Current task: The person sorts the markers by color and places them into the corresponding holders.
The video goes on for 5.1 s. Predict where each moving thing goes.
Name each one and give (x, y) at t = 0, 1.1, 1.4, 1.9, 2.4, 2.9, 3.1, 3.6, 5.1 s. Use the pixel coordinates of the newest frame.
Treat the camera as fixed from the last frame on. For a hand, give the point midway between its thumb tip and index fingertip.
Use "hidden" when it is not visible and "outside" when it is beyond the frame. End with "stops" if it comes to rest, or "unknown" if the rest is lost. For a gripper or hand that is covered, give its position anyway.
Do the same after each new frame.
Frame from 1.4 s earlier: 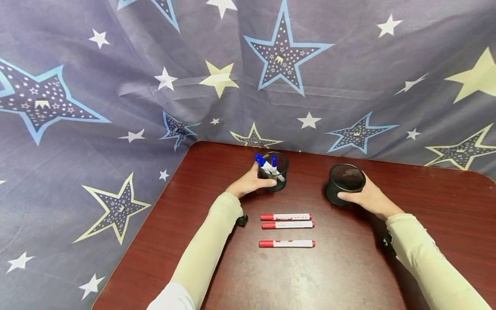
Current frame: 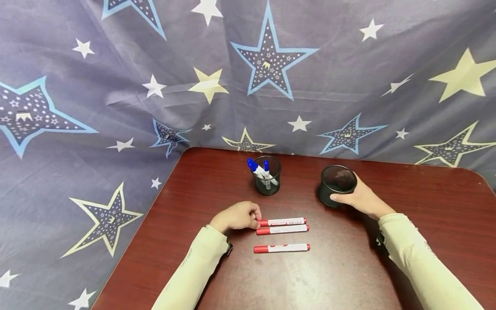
white marker with red cap: (282, 222) (285, 217) (285, 215) (283, 209) (286, 203) (306, 188) (316, 180) (330, 169) (333, 175)
left hand: (252, 222) (256, 212) (260, 207) (270, 199) (281, 188) (299, 173) (308, 166) (324, 155) (330, 163)

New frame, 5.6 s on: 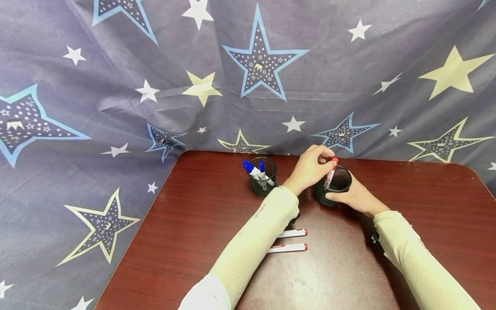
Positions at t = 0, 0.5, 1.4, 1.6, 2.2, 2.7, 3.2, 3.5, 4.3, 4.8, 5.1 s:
white marker with red cap: (289, 233) (289, 233) (289, 233) (289, 233) (282, 237) (279, 230) (282, 227) (282, 218) (309, 166) (322, 161) (324, 163)
left hand: (326, 159) (324, 161) (261, 221) (253, 230) (251, 235) (248, 229) (250, 224) (260, 208) (304, 154) (319, 146) (322, 148)

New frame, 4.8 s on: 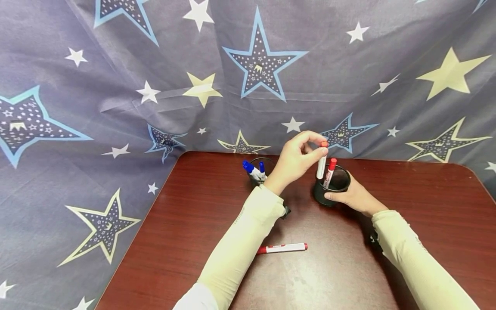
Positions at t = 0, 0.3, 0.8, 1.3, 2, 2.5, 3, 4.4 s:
white marker with red cap: (322, 161) (323, 163) (324, 169) (323, 177) stops
white marker with red cap: (281, 248) (281, 248) (281, 248) (281, 248) (281, 248) (281, 248) (281, 248) (280, 232)
left hand: (319, 147) (321, 148) (323, 156) (320, 165) (321, 162) (308, 166) (258, 237) (261, 223)

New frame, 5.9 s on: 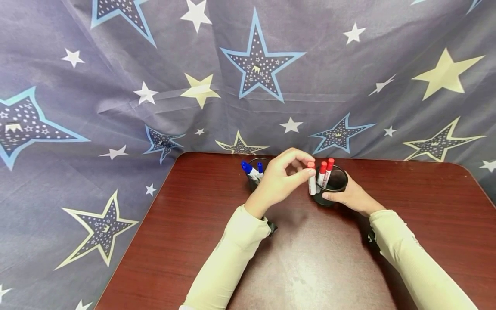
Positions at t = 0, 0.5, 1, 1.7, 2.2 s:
white marker with red cap: (312, 178) (326, 168) (332, 170) (334, 178) (332, 177)
left hand: (307, 168) (320, 154) (330, 156) (333, 166) (331, 167)

